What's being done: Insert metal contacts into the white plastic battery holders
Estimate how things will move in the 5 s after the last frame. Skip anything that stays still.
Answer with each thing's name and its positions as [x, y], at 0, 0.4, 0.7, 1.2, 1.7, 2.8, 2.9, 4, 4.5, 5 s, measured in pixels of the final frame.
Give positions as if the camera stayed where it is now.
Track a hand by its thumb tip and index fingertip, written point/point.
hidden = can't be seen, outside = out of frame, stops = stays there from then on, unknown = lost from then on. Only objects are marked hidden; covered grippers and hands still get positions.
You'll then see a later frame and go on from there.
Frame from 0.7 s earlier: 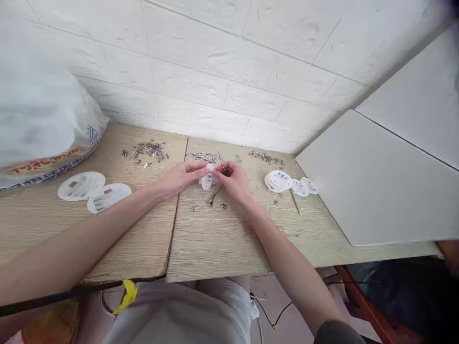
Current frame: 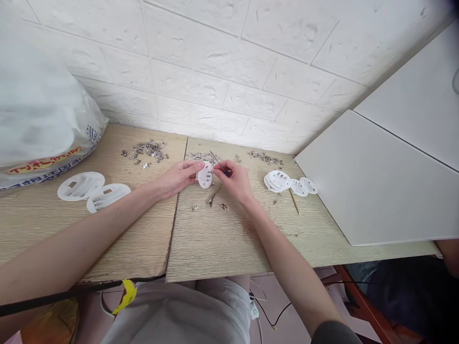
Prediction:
thin metal pick tool: [219, 161] [219, 166] [219, 169] [217, 173] [217, 173] [217, 175] [217, 175] hidden [215, 171] [215, 169]
left hand: [205, 163]/[211, 171] [204, 160]/[209, 167] [204, 159]/[209, 168] [204, 161]/[209, 169] [205, 161]/[210, 170] [206, 162]/[210, 170] [206, 163]/[211, 171] [214, 168]/[217, 172] [200, 157]/[205, 160] [207, 163]/[210, 159]
right hand: [214, 170]/[213, 169] [222, 170]/[215, 168] [222, 171]/[212, 168] [219, 174]/[211, 174] [219, 174]/[212, 175] [220, 175]/[213, 177] [220, 175]/[213, 177] [215, 175]/[214, 182] [217, 172]/[211, 172] [211, 169]/[209, 165]

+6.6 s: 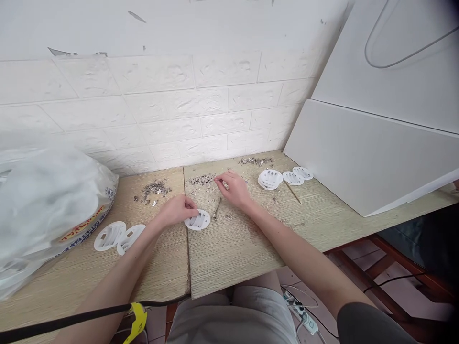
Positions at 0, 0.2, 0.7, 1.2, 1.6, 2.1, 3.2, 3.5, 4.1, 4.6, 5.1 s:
round white plastic battery holder: [198, 220] [198, 219] [196, 219] [195, 208] [195, 201] [189, 195] [192, 198] [193, 198] [194, 191] [260, 174] [268, 174]
left hand: [196, 213]/[195, 217] [196, 213]/[195, 217] [194, 214]/[193, 214] [198, 204]/[196, 204] [194, 194]/[194, 198] [187, 191]/[187, 195] [190, 193]/[190, 195] [191, 193]/[191, 195] [192, 184]/[191, 185] [259, 166]/[256, 164] [259, 173]/[258, 158]
right hand: [216, 181]/[214, 183] [214, 183]/[211, 185] [211, 186]/[209, 188] [223, 174]/[216, 172] [214, 181]/[209, 180] [198, 228]/[196, 215] [203, 212]/[204, 216] [203, 211]/[201, 211] [204, 206]/[203, 207] [205, 205]/[201, 206] [207, 200]/[202, 197]

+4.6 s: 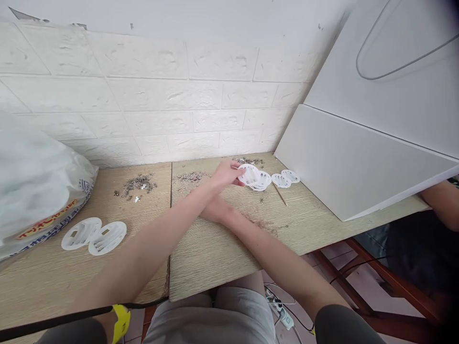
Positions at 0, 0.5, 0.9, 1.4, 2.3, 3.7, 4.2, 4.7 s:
round white plastic battery holder: [108, 238] [108, 238] [108, 238] [108, 238] [159, 225] [186, 195] stops
left hand: [249, 166]/[246, 165] [248, 174]/[248, 158] [150, 215]/[150, 200] [140, 229]/[149, 214] [171, 227]/[159, 206] [195, 189]/[194, 189] [189, 195]/[190, 193] [188, 194]/[189, 194]
right hand: [191, 203]/[187, 204] [194, 199]/[188, 195] [193, 196]/[195, 199] [194, 195]/[195, 200] [198, 194]/[192, 197] [196, 184]/[195, 184] [193, 189]/[193, 190] [191, 192]/[192, 194]

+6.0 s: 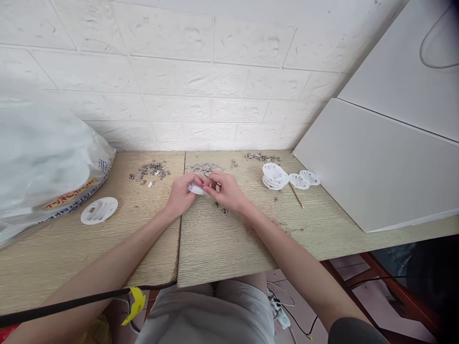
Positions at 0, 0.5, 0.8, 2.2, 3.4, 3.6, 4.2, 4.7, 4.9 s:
thin metal pick tool: [212, 181] [209, 182] [208, 182] [222, 171] [219, 172] [224, 172] [219, 181] stops
left hand: [200, 187]/[201, 188] [199, 188]/[201, 189] [198, 189]/[201, 190] [207, 183]/[206, 175] [213, 187]/[210, 175] [212, 186]/[210, 180] [204, 186]/[208, 186] stops
right hand: [204, 187]/[208, 191] [206, 189]/[209, 194] [207, 189]/[211, 194] [210, 176]/[212, 178] [210, 178]/[213, 180] [210, 175]/[213, 175] [206, 186]/[208, 188] [208, 188]/[208, 191] [207, 189]/[207, 192]

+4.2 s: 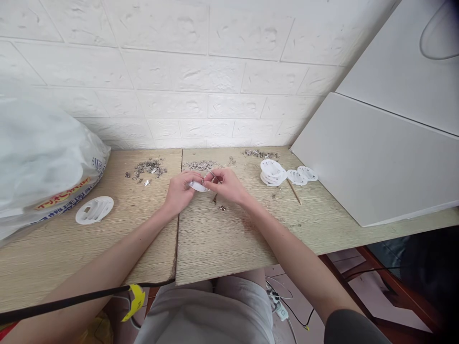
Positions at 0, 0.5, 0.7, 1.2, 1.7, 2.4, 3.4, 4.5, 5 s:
thin metal pick tool: [216, 178] [215, 178] [214, 178] [213, 179] [208, 182] [208, 184] [208, 185] hidden hidden

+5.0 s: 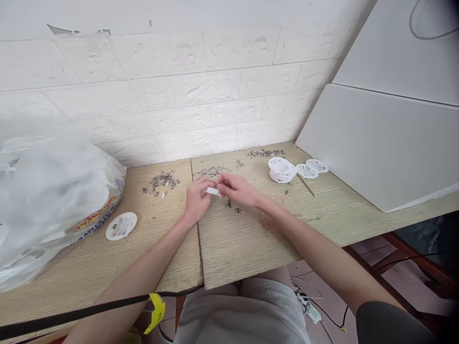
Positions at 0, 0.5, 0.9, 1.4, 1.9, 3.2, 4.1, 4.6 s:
left hand: [211, 189]/[219, 190] [212, 190]/[217, 193] [211, 183]/[213, 177] [215, 185]/[214, 177] [219, 185]/[218, 181] [220, 183]/[222, 184] [219, 184]/[220, 186] [216, 183]/[220, 185]
right hand: [218, 186]/[220, 189] [219, 183]/[221, 186] [220, 177]/[222, 180] [221, 178]/[222, 182] [219, 182]/[226, 185] [220, 183]/[221, 187] [215, 185]/[221, 186] [219, 183]/[220, 185]

